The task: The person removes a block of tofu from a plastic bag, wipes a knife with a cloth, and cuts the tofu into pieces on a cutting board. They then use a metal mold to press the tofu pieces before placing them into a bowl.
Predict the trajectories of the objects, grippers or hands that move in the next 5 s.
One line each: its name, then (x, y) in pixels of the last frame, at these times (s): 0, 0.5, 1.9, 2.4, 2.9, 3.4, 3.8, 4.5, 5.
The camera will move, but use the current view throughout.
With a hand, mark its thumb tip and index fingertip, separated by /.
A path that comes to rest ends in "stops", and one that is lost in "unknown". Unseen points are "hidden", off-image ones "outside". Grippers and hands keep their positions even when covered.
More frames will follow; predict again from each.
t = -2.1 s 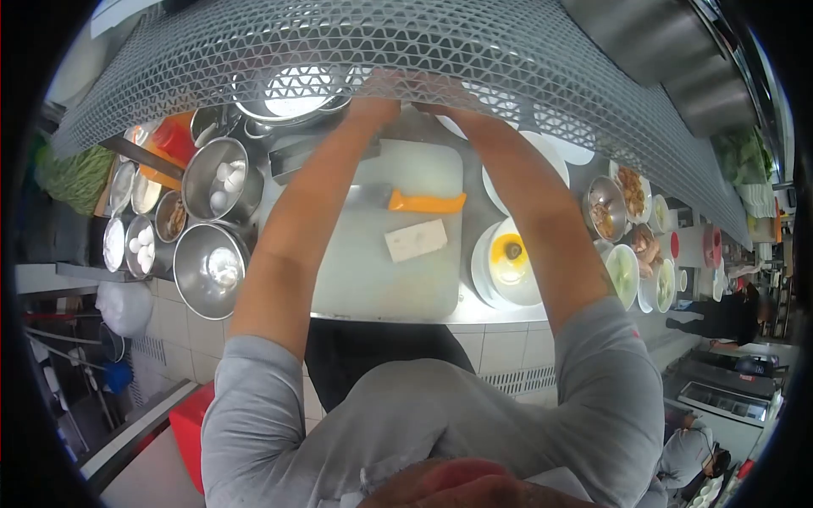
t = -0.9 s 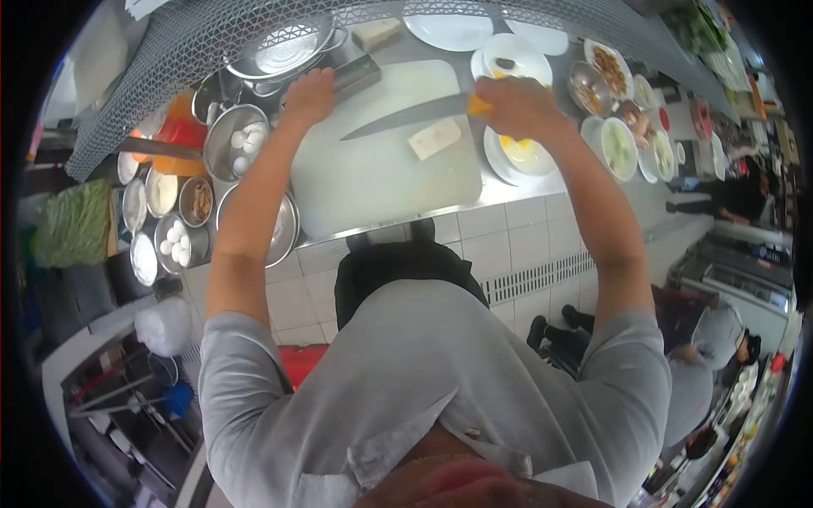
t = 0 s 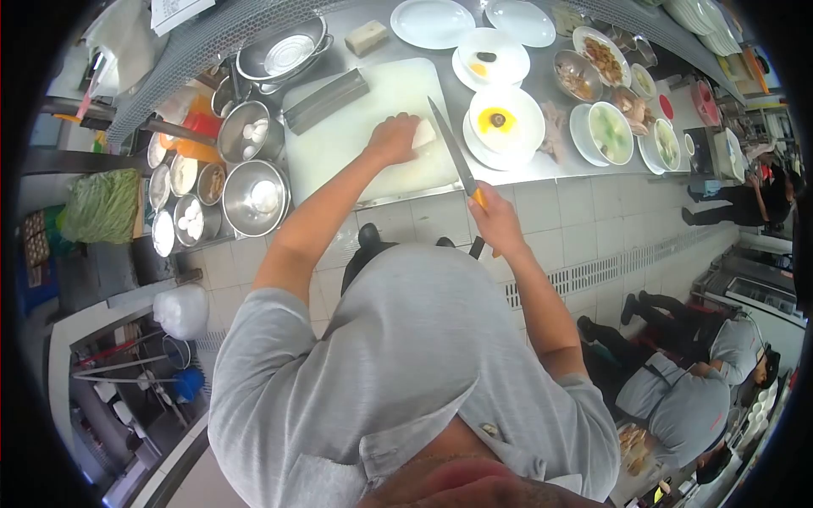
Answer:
knife with orange handle: (459, 159) (450, 163) (414, 168) (413, 168) (414, 169) (418, 175) (415, 164) (404, 176) (405, 177)
white tofu block: (417, 135) (408, 139) (398, 148) (398, 147) (398, 147) (402, 147) hidden hidden hidden
left hand: (414, 157)/(414, 122) (327, 112)/(328, 105) (388, 127)/(390, 136) (388, 128)/(390, 137) (387, 129)/(390, 137) (386, 148)/(384, 143) (376, 133)/(378, 139) stops
right hand: (471, 202)/(479, 182) (463, 204)/(465, 178) (435, 221)/(429, 184) (436, 221)/(429, 184) (434, 220)/(429, 184) (438, 214)/(432, 181) (435, 220)/(430, 185) (426, 231)/(421, 197) (427, 232)/(421, 197)

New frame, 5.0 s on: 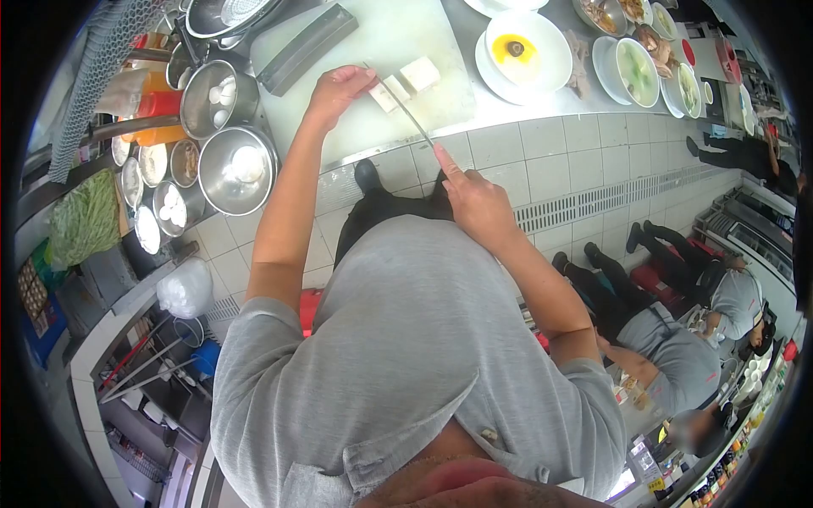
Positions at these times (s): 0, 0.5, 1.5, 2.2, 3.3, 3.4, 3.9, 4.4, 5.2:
knife with orange handle: (414, 121) (413, 120) (415, 121) (416, 120) (446, 97) (446, 97) (446, 99) (451, 109) (382, 46)
left hand: (372, 71)/(376, 78) (376, 84)/(372, 85) (378, 84)/(367, 85) (384, 84)/(365, 88) (406, 51)/(401, 60) (407, 51)/(401, 60) (406, 56)/(401, 64) (406, 74)/(397, 70) (284, 129)/(275, 115)
right hand: (450, 187)/(441, 147) (453, 185)/(441, 146) (459, 178)/(437, 138) (463, 180)/(440, 139) (481, 155)/(470, 118) (481, 156)/(470, 118) (482, 157)/(471, 119) (475, 150)/(469, 113) (449, 48)/(418, 28)

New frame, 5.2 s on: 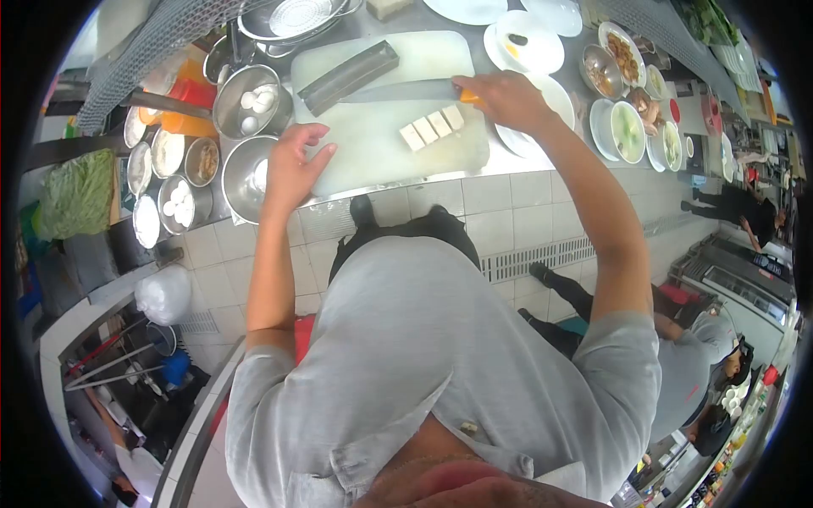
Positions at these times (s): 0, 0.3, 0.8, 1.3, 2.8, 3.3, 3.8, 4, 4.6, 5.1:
knife with orange handle: (426, 90) (414, 81) stops
small tofu piece: (453, 117) (453, 117) (451, 119) (455, 117) (316, 105) stops
small tofu piece: (440, 123) (440, 123) (440, 123) (440, 123) hidden (438, 122) (438, 119) (441, 112) (337, 81) (342, 87)
left hand: (333, 148)/(325, 132) (327, 112)/(315, 75) (327, 104)/(328, 78) (298, 142)/(285, 113) (260, 213)/(239, 189) (296, 156)/(286, 128) (340, 118)/(335, 99) (335, 111)/(329, 88) (269, 152)/(250, 126) (263, 162)/(244, 137)
right hand: (483, 103)/(462, 81) (455, 82)/(434, 67) (464, 132)/(445, 108) (462, 122)/(452, 106) (313, 111)/(299, 86) (431, 123)/(437, 106) (441, 123)/(439, 107) (442, 116)/(440, 95) (345, 84)/(321, 64) (377, 101)/(376, 76)

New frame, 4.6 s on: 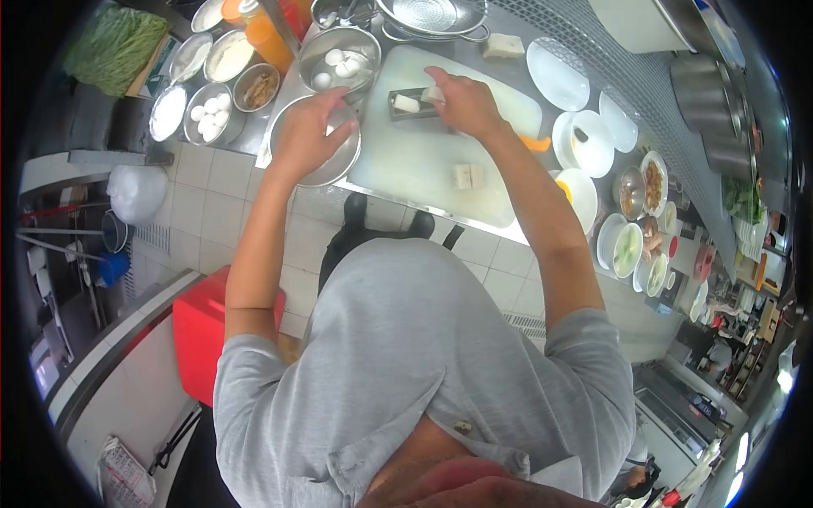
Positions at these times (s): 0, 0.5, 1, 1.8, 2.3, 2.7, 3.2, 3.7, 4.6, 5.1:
small tofu piece: (478, 175) (478, 175) (482, 175) (459, 95) (454, 97) stops
small tofu piece: (464, 177) (464, 177) (464, 177) (464, 177) (464, 177) (473, 170) (478, 91) (471, 95) (476, 104) (476, 104)
left hand: (352, 124)/(347, 89) (344, 131)/(338, 96) (376, 145)/(375, 105) (338, 163)/(333, 124) (328, 165)/(322, 126) (346, 161)/(343, 122) (341, 173)/(336, 133) (346, 172)/(341, 131) (394, 186)/(400, 152) (466, 209)/(479, 178)
right hand: (442, 103)/(432, 73) (461, 134)/(470, 111) (484, 178)/(488, 170) (468, 103)/(465, 86) (458, 117)/(471, 105) (469, 176)/(479, 168) (492, 101)/(490, 93) (484, 104)/(482, 97) (476, 115)/(479, 84) (596, 255)/(613, 240)

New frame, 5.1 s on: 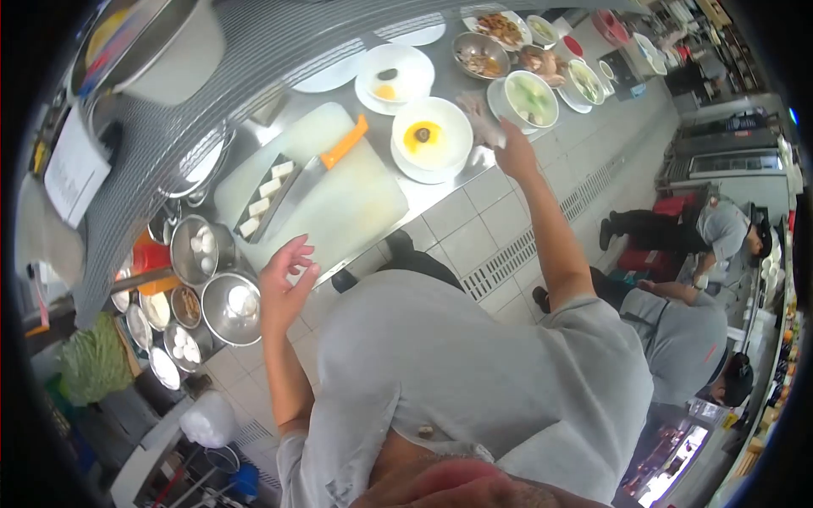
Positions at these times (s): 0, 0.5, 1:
crumpled pinkish cloth: (483, 121) (502, 156) (497, 253)
left hand: (319, 268)/(307, 238) (437, 234)/(430, 205) (500, 262)/(501, 248)
right hand: (496, 142)/(495, 115) (507, 179)/(500, 166) (498, 237)/(496, 240)

